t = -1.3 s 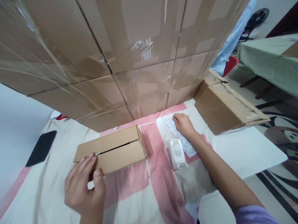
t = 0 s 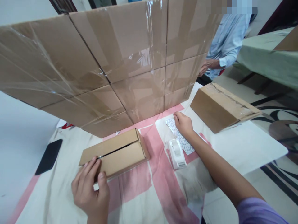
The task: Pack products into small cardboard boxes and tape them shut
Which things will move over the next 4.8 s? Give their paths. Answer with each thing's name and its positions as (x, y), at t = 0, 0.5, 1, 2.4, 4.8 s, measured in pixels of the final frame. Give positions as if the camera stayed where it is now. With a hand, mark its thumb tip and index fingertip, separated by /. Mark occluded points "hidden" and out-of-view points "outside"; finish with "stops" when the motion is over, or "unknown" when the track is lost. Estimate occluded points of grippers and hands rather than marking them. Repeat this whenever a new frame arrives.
small cardboard box: (115, 154) (118, 153) (119, 152) (117, 157) (272, 161)
sheet of label stickers: (182, 136) (185, 135) (191, 137) (190, 133) (190, 133)
left hand: (103, 172)/(100, 160) (102, 172)/(99, 161) (102, 172)/(99, 161) (88, 180)/(92, 168) (108, 164)/(107, 160)
right hand: (176, 117)/(173, 117) (192, 111)/(190, 110) (186, 121)/(186, 122) (145, 150)/(142, 152) (271, 187)/outside

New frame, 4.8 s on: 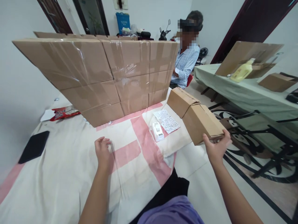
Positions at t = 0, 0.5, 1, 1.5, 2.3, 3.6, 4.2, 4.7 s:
small cardboard box: (202, 123) (192, 115) (186, 105) (182, 97) stops
small cardboard box: hidden hidden hidden hidden (74, 94) outside (113, 151) (117, 158)
red snack packet: (65, 113) (65, 113) (65, 113) (65, 113) (55, 111) outside (83, 183) (101, 170)
left hand: (105, 140)/(104, 138) (112, 139)/(111, 138) (114, 139)/(113, 138) (117, 139)/(115, 138) (45, 112)/(52, 111) outside (99, 182)/(52, 193) unknown
right hand: (202, 135)/(223, 129) (190, 125)/(208, 119) (184, 112)/(199, 108) (183, 104)/(195, 97) (52, 110)/(53, 95) (1, 132)/outside (133, 158)/(134, 158) (140, 158)/(145, 159)

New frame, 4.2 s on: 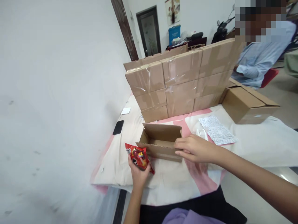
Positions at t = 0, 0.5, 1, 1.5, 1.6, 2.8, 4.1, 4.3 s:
small cardboard box: (161, 141) (163, 147) (161, 147) (156, 147) (156, 146) (162, 143) (164, 137) (164, 136)
red snack packet: (139, 157) (151, 153) (165, 147) (161, 132) stops
right hand: (176, 152)/(176, 153) (181, 155)/(186, 158) (182, 155)/(179, 150) (172, 153)/(169, 142) (171, 151)/(169, 140) (181, 136)/(179, 131) (211, 142)/(205, 141) (209, 140)/(204, 141)

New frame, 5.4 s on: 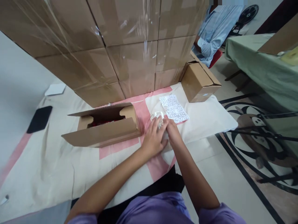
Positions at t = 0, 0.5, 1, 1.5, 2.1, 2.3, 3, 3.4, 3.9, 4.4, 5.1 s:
white tape dispenser: (159, 120) (164, 125) (161, 124) (162, 125) (163, 125) (163, 125) (160, 123) stops
strip of clear tape: hidden hidden (163, 131) (164, 132) (166, 133) (166, 134) (139, 143) (118, 150) (72, 165) (71, 117) (95, 111)
left hand: (166, 139)/(168, 124) (169, 132)/(166, 114) (169, 130)/(163, 113) (166, 130)/(162, 112) (164, 132)/(164, 115) (165, 133)/(164, 116) unknown

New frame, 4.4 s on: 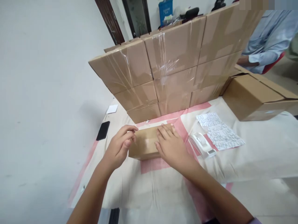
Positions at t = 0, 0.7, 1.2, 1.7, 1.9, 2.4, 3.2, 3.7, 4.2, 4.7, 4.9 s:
strip of clear tape: (135, 135) (145, 129) (146, 137) (146, 138) (146, 136) (147, 136) (146, 141) (148, 141) (146, 142) (148, 138) (148, 138)
left hand: (129, 138)/(134, 144) (146, 126)/(144, 135) (147, 139)/(139, 139) (147, 142)/(144, 142) (147, 138)/(144, 139) (146, 140)/(144, 138) (145, 146)/(144, 143) (147, 144)/(148, 142) (145, 145)/(145, 142) (149, 143)/(147, 136) (150, 143)/(147, 137)

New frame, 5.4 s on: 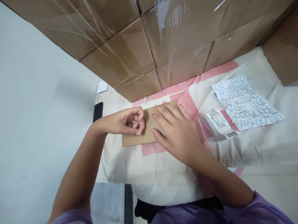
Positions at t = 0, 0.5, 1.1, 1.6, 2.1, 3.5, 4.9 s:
small cardboard box: (149, 124) (149, 124) (149, 124) (150, 125) (150, 125) (149, 115) hidden
sheet of label stickers: (246, 103) (246, 103) (246, 103) (246, 103) (246, 103) (238, 103) (257, 114)
left hand: (143, 134)/(139, 122) (144, 134)/(141, 124) (143, 133)/(143, 127) (143, 133)/(143, 119) (144, 121)/(145, 105) (148, 123)/(149, 112) unknown
right hand: (154, 127)/(152, 118) (155, 127)/(152, 119) (154, 128)/(152, 118) (153, 129)/(152, 118) (154, 129)/(152, 119) (249, 112)/(242, 108) (166, 144)/(172, 138)

